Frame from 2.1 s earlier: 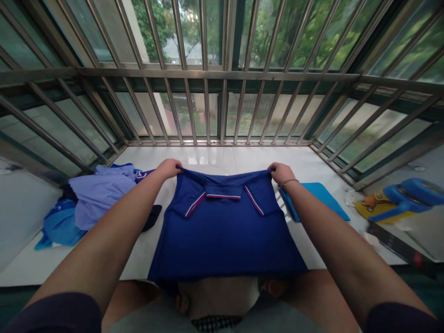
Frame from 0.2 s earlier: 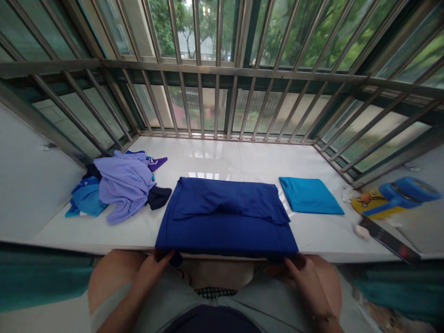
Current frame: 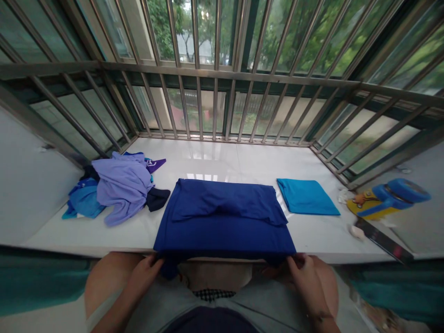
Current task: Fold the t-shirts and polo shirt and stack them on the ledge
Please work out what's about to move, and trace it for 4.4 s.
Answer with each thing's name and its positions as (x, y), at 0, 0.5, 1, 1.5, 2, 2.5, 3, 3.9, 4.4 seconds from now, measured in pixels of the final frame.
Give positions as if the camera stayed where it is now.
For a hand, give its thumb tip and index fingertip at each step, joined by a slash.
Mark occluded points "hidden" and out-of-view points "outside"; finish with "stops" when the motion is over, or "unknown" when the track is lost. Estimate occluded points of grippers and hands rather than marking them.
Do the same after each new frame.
left hand: (163, 256)/(165, 260) (163, 227)/(162, 238) (179, 205)/(176, 210) (177, 205)/(174, 211) (177, 206)/(173, 212) (177, 206)/(174, 212) (175, 205)/(174, 212) (174, 201)/(174, 199) (189, 179)/(188, 177)
right hand: (291, 253)/(294, 255) (276, 214)/(284, 215) (279, 201)/(274, 205) (273, 207)/(278, 212) (273, 204)/(273, 208) (272, 197)/(267, 207) (270, 193)/(271, 206) (270, 193)/(271, 189) (264, 185)/(264, 184)

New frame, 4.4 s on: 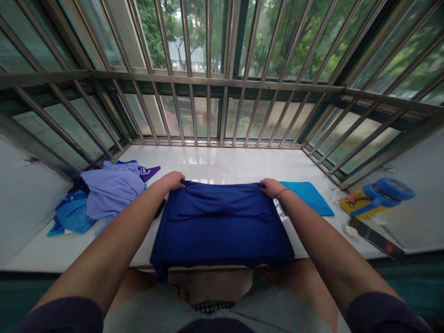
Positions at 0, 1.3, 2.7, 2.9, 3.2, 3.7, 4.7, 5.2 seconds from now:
dark blue polo shirt: (222, 223) (221, 203) (224, 214) (224, 217) (224, 220) (230, 222) (204, 225) (208, 227)
left hand: (185, 186)/(183, 184) (159, 218)/(160, 221) (164, 232)/(172, 227) (163, 235)/(171, 229) (165, 250)/(177, 245) (170, 253)/(176, 252) (175, 205)/(174, 195) (197, 212)/(191, 201)
right hand: (260, 189)/(259, 188) (275, 217)/(273, 212) (282, 238)/(272, 230) (283, 237)/(275, 229) (288, 235)/(281, 225) (289, 209)/(290, 214) (165, 288)/(165, 275) (225, 197)/(226, 191)

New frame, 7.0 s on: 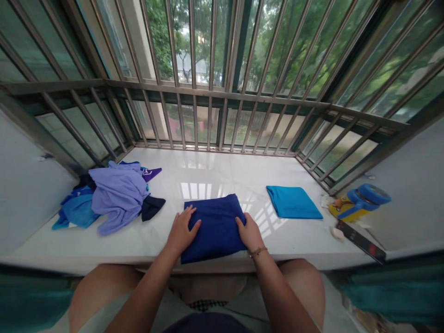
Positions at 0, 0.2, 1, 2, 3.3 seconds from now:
dark blue polo shirt: (214, 227) (235, 218) (287, 201) (289, 205) (289, 205)
lavender printed t-shirt: (119, 194) (119, 194) (119, 194) (117, 188) (212, 247)
left hand: (197, 220)/(196, 209) (201, 225)/(200, 212) (201, 225)/(200, 213) (142, 204)/(123, 204) (177, 220)/(172, 203)
right hand: (238, 216)/(238, 217) (259, 209)/(258, 207) (285, 194)/(292, 188) (253, 232)/(254, 221) (233, 241)/(233, 239)

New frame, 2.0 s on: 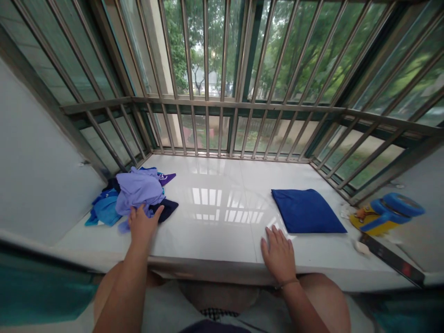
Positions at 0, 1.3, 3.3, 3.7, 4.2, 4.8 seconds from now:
lavender printed t-shirt: (139, 191) (225, 250) (234, 219) (223, 247) (222, 235) (235, 243)
left hand: (160, 207)/(143, 206) (193, 222)/(188, 207) unknown
right hand: (265, 240)/(266, 229) (245, 246)/(246, 245) (281, 157)/(278, 146) (256, 215)/(259, 206) (258, 228)/(256, 224) (236, 217)/(237, 213)

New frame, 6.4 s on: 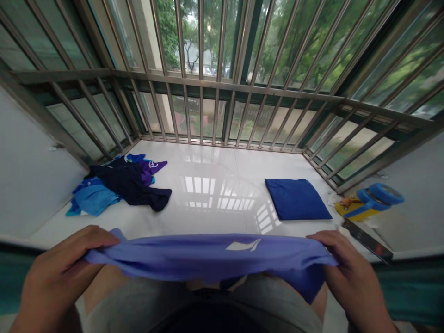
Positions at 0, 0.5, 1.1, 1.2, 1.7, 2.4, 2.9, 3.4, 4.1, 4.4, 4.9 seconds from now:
lavender printed t-shirt: (215, 257) (210, 237) (215, 211) (217, 212) (214, 214) (205, 216) (206, 220) stops
black garment: (129, 183) (129, 183) (129, 183) (125, 180) (121, 190) stops
right hand: (317, 252)/(306, 243) (311, 199)/(303, 196) (231, 199)/(230, 191) (226, 218)/(226, 207) (217, 240)/(220, 223) (222, 244)/(219, 228) (259, 200)/(256, 195) (263, 193)/(263, 200) (261, 198)/(265, 203) (265, 201)/(266, 204) (248, 220)/(246, 218)

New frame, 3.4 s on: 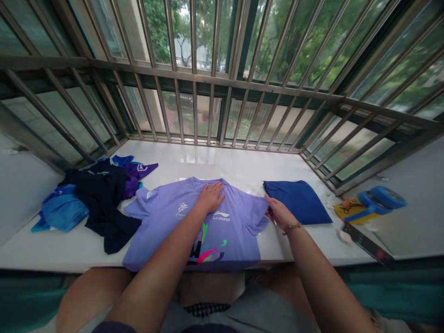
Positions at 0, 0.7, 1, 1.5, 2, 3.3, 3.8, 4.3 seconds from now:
right hand: (262, 198)/(262, 205) (260, 203)/(263, 208) (265, 207)/(265, 209) (246, 228)/(244, 226) (223, 269)/(219, 263) (255, 218)/(254, 220) (220, 230)/(222, 232) (213, 244)/(215, 244)

